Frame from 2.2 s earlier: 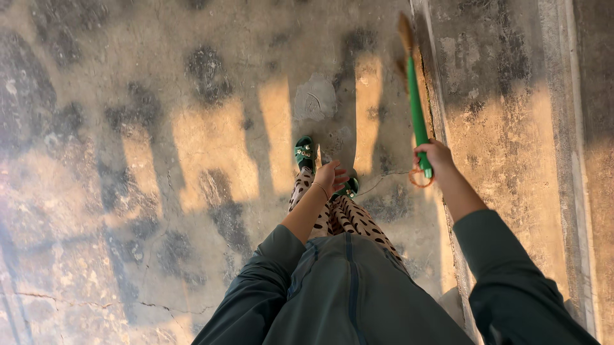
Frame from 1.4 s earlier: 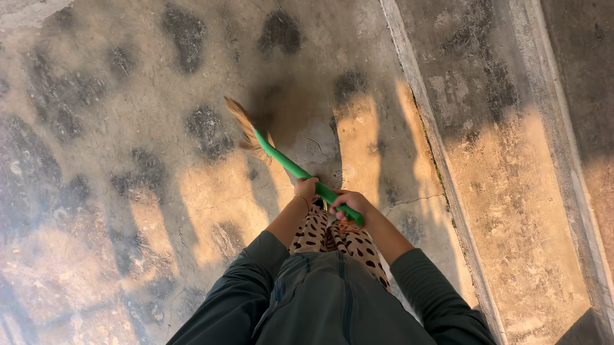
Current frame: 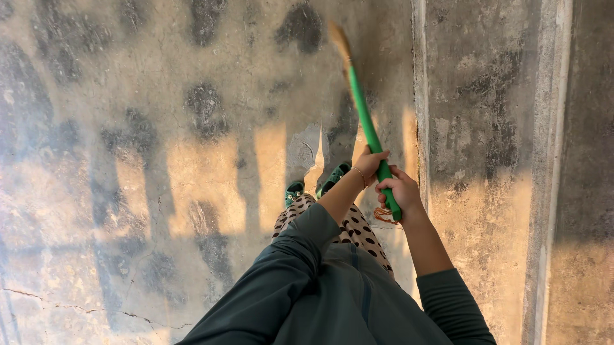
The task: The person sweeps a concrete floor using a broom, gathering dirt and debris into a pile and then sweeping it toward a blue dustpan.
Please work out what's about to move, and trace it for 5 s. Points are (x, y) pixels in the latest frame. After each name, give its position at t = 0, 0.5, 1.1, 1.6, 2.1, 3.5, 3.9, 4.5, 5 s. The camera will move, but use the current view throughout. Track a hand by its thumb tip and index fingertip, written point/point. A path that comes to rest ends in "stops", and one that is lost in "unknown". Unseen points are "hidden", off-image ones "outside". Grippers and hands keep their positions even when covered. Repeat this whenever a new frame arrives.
green-handled straw broom: (364, 115) (358, 124) (334, 93) (371, 47) (275, 49) outside outside outside outside
left hand: (389, 150)/(380, 145) (349, 154)/(350, 158) (363, 127)/(362, 130) (340, 92)/(346, 96) (303, 71)/(307, 79) (321, 27)/(328, 38) (329, 3)/(334, 14) outside outside
right hand: (384, 185)/(385, 168) (355, 183)/(358, 172) (367, 163)/(364, 147) (371, 97)/(373, 95) (321, 79)/(312, 76) (349, 27)/(341, 20) outside outside outside

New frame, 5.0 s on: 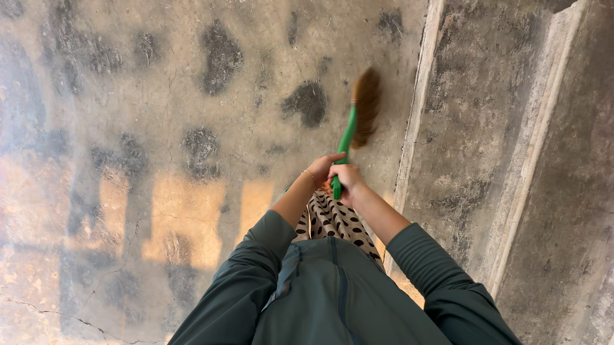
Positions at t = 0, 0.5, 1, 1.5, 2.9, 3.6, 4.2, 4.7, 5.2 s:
green-handled straw broom: (349, 131) (321, 129) (412, 113) (329, 109) (333, 131) (361, 240) (361, 222) (345, 320) (351, 228)
left hand: (343, 152)/(349, 163) (346, 140)/(347, 149) (370, 140)/(369, 139) (322, 129)/(322, 131) (339, 172)/(333, 170) (338, 217)/(336, 213) (335, 251)/(329, 250) (339, 264)/(333, 257) (330, 235)/(327, 233)
right hand: (329, 173)/(331, 172) (367, 164)/(353, 162) (388, 154)/(390, 155) (373, 159)/(360, 145) (327, 216)/(326, 199) (325, 246)/(325, 246) (316, 276)/(329, 265) (313, 325)/(311, 323) (314, 256)/(317, 249)

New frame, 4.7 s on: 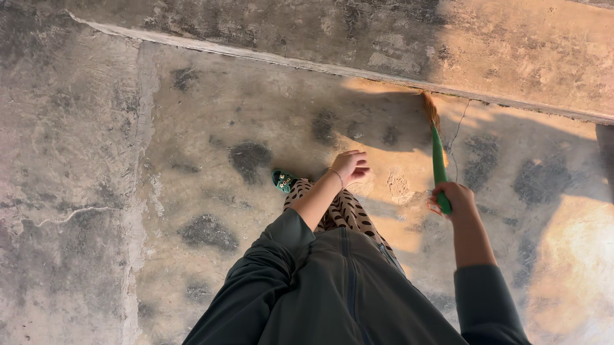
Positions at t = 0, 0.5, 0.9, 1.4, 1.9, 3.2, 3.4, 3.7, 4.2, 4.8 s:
green-handled straw broom: (437, 151) (334, 138) (391, 151) (472, 153) (349, 136) (356, 134) (381, 141) (454, 153) (441, 139) (475, 167)
left hand: (368, 154)/(366, 158) (345, 159)/(346, 161) (382, 161)/(381, 163) (386, 158)/(381, 158) (366, 158)/(365, 163) (367, 162)/(367, 168) (390, 167)/(389, 173) (433, 167)/(434, 171) (391, 142)/(389, 146) (471, 186)/(468, 189)
right hand: (437, 188)/(436, 189) (352, 182)/(347, 176) (432, 205)/(422, 190) (432, 172)/(435, 176) (391, 188)/(388, 171) (375, 182)/(378, 170) (407, 205)/(407, 189) (449, 204)/(453, 194) (422, 179)/(429, 171) (488, 226)/(491, 210)

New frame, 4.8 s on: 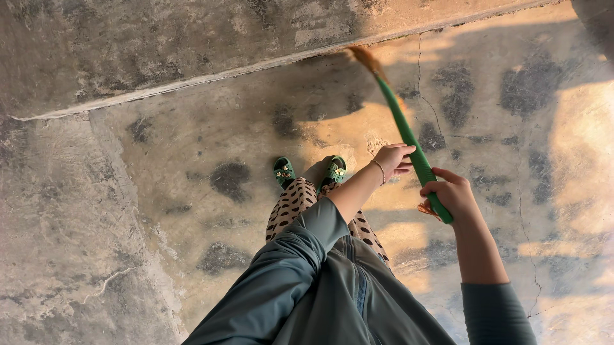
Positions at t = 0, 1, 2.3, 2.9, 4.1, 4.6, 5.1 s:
green-handled straw broom: (405, 129) (358, 122) (229, 153) (198, 158) (166, 177) (182, 173) (211, 195)
left hand: (412, 148)/(413, 151) (371, 148)/(373, 151) (266, 156)/(275, 158) (231, 162)/(240, 164) (200, 188)/(213, 185) (210, 188)/(222, 182) (244, 204)/(253, 201)
right hand: (427, 191)/(430, 171) (367, 182)/(369, 162) (282, 198)/(279, 175) (256, 186)/(257, 167) (210, 204)/(208, 187) (233, 174)/(230, 160) (250, 216)/(247, 211)

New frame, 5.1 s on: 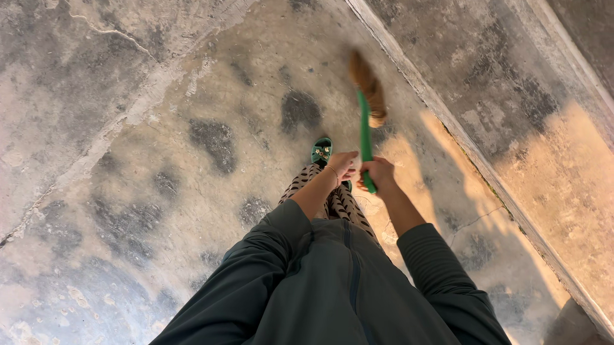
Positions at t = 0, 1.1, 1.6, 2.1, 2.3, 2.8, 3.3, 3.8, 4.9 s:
green-handled straw broom: (365, 123) (265, 136) (254, 92) (330, 43) (305, 49) (260, 36) (239, 95) (234, 82) (296, 12)
left hand: (357, 153)/(355, 158) (291, 153)/(290, 162) (280, 113)/(289, 124) (265, 99)/(273, 103) (268, 95)/(274, 100) (275, 77)/(283, 85) (250, 115)/(258, 119) (258, 98)/(268, 102) (287, 68)/(291, 75)
right hand: (363, 168)/(365, 162) (293, 176)/(290, 170) (286, 147)/(289, 131) (330, 93)/(336, 94) (307, 110)/(311, 108) (318, 85)/(312, 75) (259, 132)/(259, 128) (271, 115)/(269, 110) (335, 74)/(331, 62)

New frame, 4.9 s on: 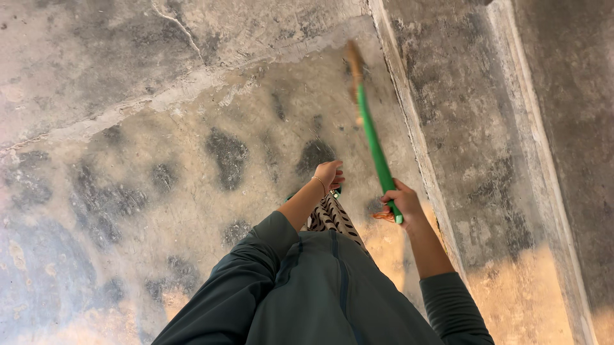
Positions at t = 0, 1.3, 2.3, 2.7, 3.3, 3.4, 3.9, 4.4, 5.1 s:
green-handled straw broom: (370, 132) (368, 32) (316, 29) (329, 24) (274, 67) (248, 75) (270, 32) outside outside
left hand: (340, 161)/(339, 164) (346, 83)/(348, 89) (322, 54)/(320, 64) (332, 53)/(330, 61) (287, 85)/(283, 93) (274, 87)/(260, 98) (291, 55)/(297, 63) (284, 33)/(286, 42) outside/(298, 3)
right hand: (386, 199)/(383, 182) (368, 91)/(373, 85) (335, 73)/(335, 69) (363, 79)/(363, 71) (290, 100)/(290, 96) (281, 96)/(280, 93) (316, 55)/(310, 55) (347, 16)/(350, 18) outside

